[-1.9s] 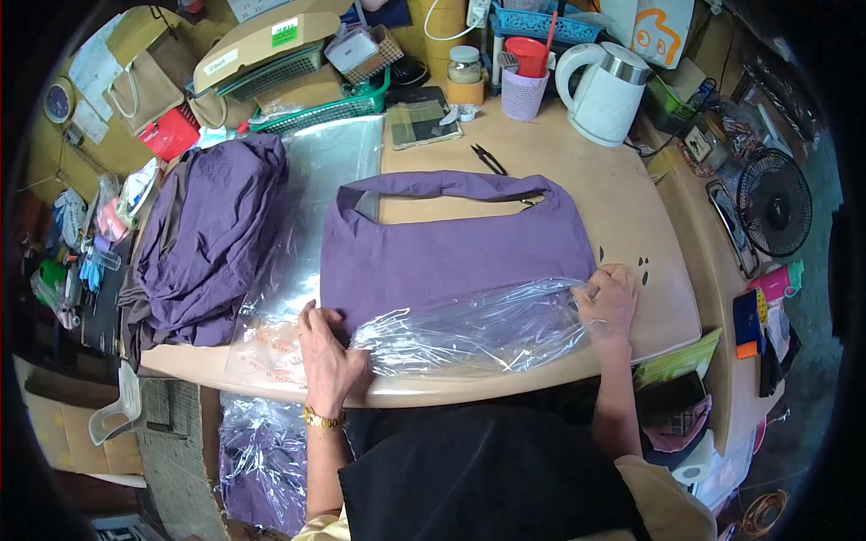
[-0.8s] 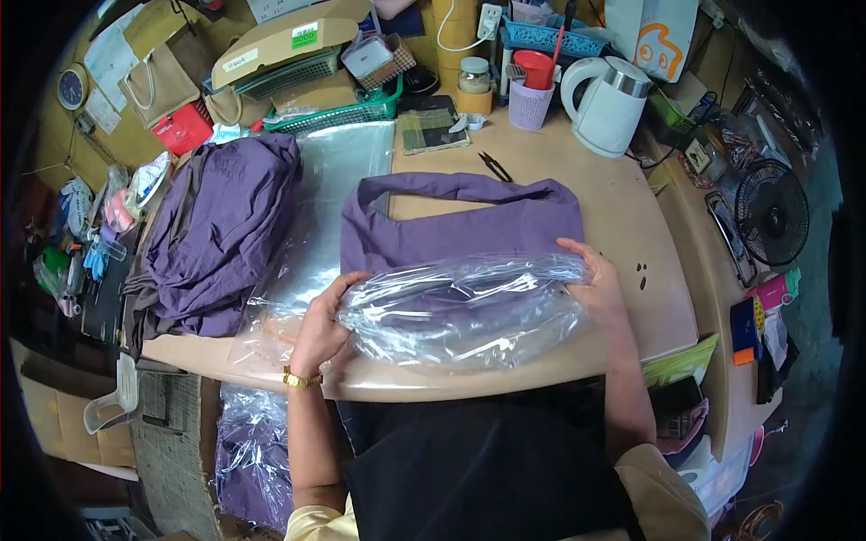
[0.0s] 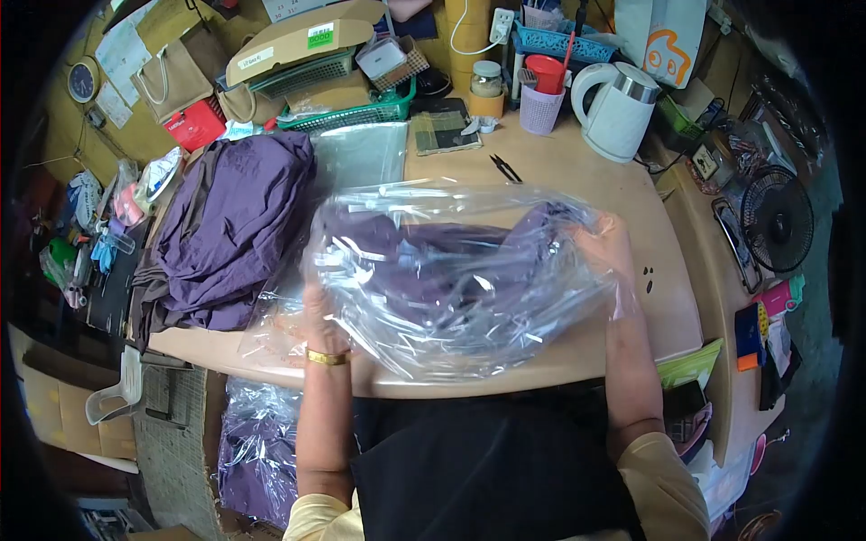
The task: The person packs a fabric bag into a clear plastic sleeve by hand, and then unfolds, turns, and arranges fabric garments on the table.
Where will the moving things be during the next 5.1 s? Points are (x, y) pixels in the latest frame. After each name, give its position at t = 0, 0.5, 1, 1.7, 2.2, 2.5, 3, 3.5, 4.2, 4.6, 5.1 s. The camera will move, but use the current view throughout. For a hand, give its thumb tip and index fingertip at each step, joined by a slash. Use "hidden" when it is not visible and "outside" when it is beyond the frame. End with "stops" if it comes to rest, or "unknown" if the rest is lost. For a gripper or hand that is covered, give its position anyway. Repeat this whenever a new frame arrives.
purple fabric shoulder bag: (457, 273) (464, 284) (474, 291) (489, 289) (482, 273) (448, 263) (493, 284) (481, 283) (482, 284) (480, 284) (463, 287)
clear plastic sleeve: (463, 281) (474, 300) (456, 315) (486, 312) (487, 305) (484, 301) (495, 317) (488, 323) (488, 325) (490, 324) (480, 335)
left hand: (329, 267)/(337, 255) (368, 294)/(395, 291) (326, 255)/(348, 250) (367, 221)/(372, 225) (331, 247)/(319, 229) (520, 292)/(509, 270) (470, 349)/(433, 285) (391, 279)/(390, 272) (398, 275)/(417, 264) (385, 256)/(402, 250) (365, 315)/(366, 299)
right hand: (558, 228)/(556, 209) (570, 270)/(559, 252) (592, 335)/(576, 315) (605, 315)/(590, 296) (590, 247)/(574, 258) (556, 236)/(539, 244) (590, 226)/(582, 220) (568, 226)/(561, 214) (570, 231)/(559, 230) (582, 236)/(586, 218) (487, 325)/(483, 303)

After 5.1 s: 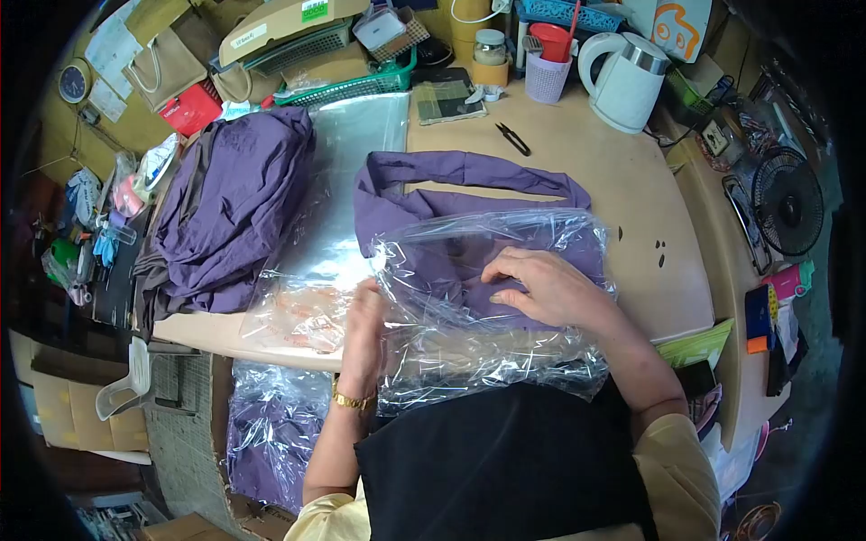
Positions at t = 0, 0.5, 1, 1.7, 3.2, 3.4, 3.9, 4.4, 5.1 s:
purple fabric shoulder bag: (471, 257) (464, 249) (450, 259) (464, 266) (421, 211) (422, 200) (459, 156) (419, 227) (420, 211)
clear plastic sleeve: (490, 308) (484, 302) (461, 317) (463, 315) (438, 169) (443, 153) (459, 133) (482, 236) (485, 228)
left hand: (368, 289)/(369, 272) (416, 291)/(446, 281) (334, 279)/(341, 271) (336, 230)/(335, 230) (196, 39)/(209, 42) outside (458, 245)/(508, 276) (306, 276)/(274, 240) (439, 276)/(410, 231)
right hand: (497, 297)/(492, 274) (462, 275)/(463, 261) (483, 299)/(489, 289) (563, 269)/(570, 257) (701, 105)/(701, 104) (657, 128)/(667, 129) outside (707, 238)/(705, 246) (606, 169)/(594, 179)

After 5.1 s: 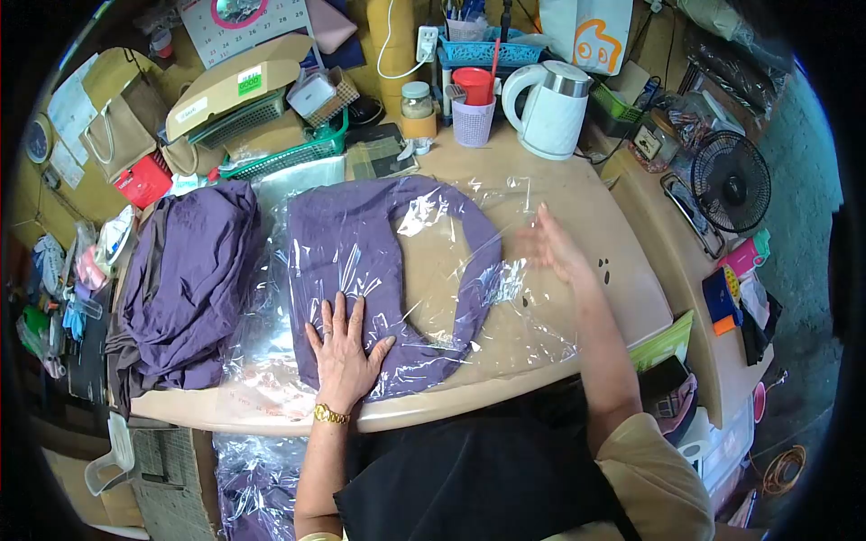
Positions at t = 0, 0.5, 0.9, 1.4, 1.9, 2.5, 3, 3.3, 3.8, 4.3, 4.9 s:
purple fabric shoulder bag: (363, 277) (353, 284) (357, 281) (360, 283) (431, 165) (429, 244) (374, 271) (364, 299) (368, 295) (365, 295) (372, 288)
clear plastic sleeve: (426, 284) (392, 290) (414, 287) (397, 261) (433, 139) (480, 232) (438, 258) (428, 291) (440, 285) (443, 290) (435, 288)
right hand: (535, 205)/(526, 217) (451, 251)/(437, 247) (572, 220)/(571, 230) (464, 104)/(459, 115) outside (593, 157)/(592, 165) (613, 162)/(616, 166) (565, 249)/(552, 248) (533, 274)/(512, 271) (480, 321)/(450, 282) (554, 313)/(544, 297)

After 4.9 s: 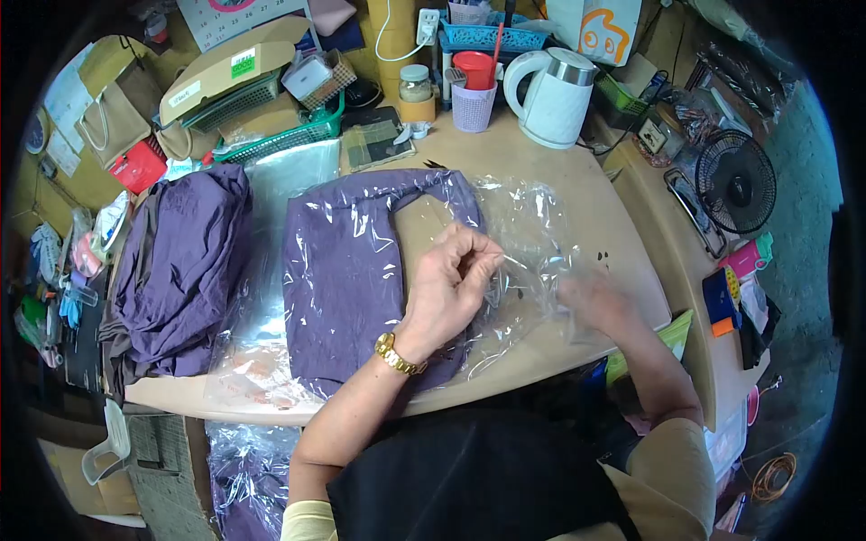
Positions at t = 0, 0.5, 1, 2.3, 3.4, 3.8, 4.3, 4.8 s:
purple fabric shoulder bag: (359, 277) (365, 286) (355, 283) (336, 298) (330, 306) (328, 322) (341, 314) (348, 316)
clear plastic sleeve: (426, 277) (438, 285) (432, 284) (403, 294) (395, 293) (396, 301) (419, 299) (417, 302)
left hand: (502, 259)/(500, 255) (388, 289)/(362, 251) (462, 342)/(436, 256) (410, 394)/(417, 359) (290, 379)/(281, 380) (350, 292)/(325, 253) (369, 246)/(352, 218) (362, 245)/(343, 218)
right hand: (550, 307)/(541, 290) (420, 286)/(432, 277) (470, 299)/(449, 271) (402, 331)/(356, 307) (374, 266)/(352, 231) (364, 271)/(345, 235) (428, 409)/(398, 405) (498, 339)/(489, 317)

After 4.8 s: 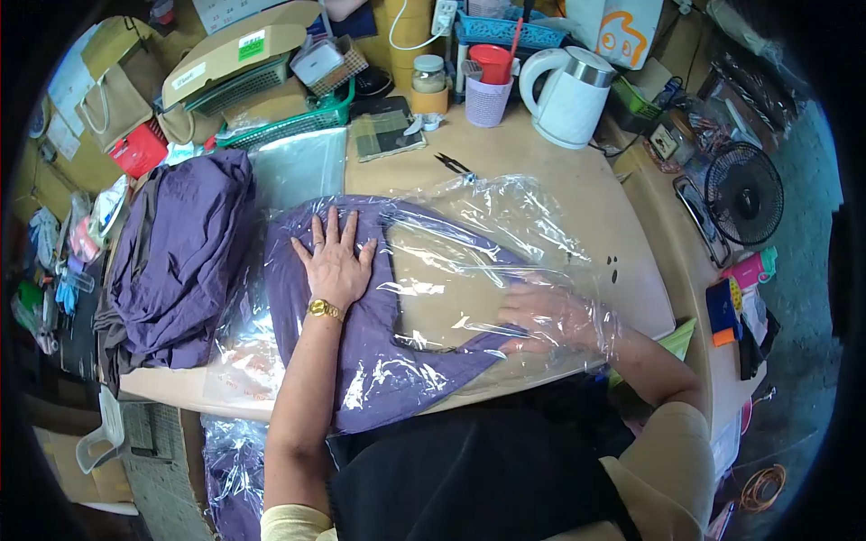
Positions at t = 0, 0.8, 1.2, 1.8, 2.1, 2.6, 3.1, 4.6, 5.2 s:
purple fabric shoulder bag: (355, 314) hidden hidden hidden (359, 308) (399, 307) (353, 208) (339, 334) (341, 340)
clear plastic sleeve: (426, 300) (428, 292) (428, 287) (456, 293) (439, 287) (462, 263) (425, 159) (399, 293) (386, 292)
right hand: (508, 342)/(500, 319) (554, 173)/(557, 162) (554, 296)/(565, 290) (507, 253)/(510, 223) (600, 234)/(623, 231) outside unknown

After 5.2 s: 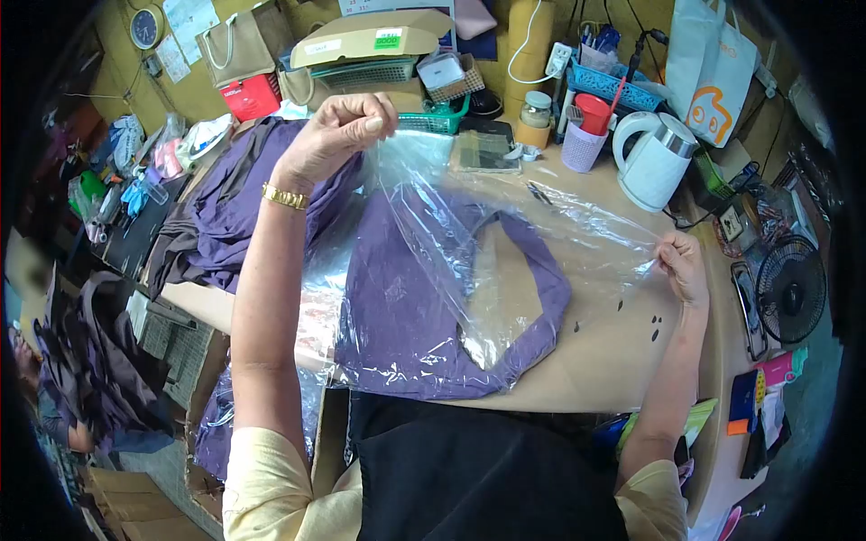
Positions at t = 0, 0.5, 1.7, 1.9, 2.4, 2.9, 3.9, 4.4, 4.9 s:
purple fabric shoulder bag: (417, 298) (419, 295) (430, 285) (432, 285) (437, 289) (458, 300) (414, 288) (424, 288) (431, 284)
clear plastic sleeve: (467, 270) (469, 272) (485, 253) (486, 257) (493, 255) (509, 298) (445, 288) (452, 289) (461, 286)
left hand: (379, 115)/(372, 133) (390, 134)/(382, 132) (406, 101)/(407, 100) (408, 107)/(395, 104) (421, 75)/(407, 90) (579, 224)/(587, 170) (543, 289)/(549, 282) (522, 270)/(538, 235) (536, 285)/(545, 276)
right hand: (661, 244)/(657, 252) (666, 248)/(664, 255) (665, 254)/(666, 261) (673, 258)/(671, 264) (686, 266)/(681, 263) (595, 222)/(596, 206) (566, 228)/(560, 228) (558, 225)/(543, 234) (573, 235)/(520, 256)

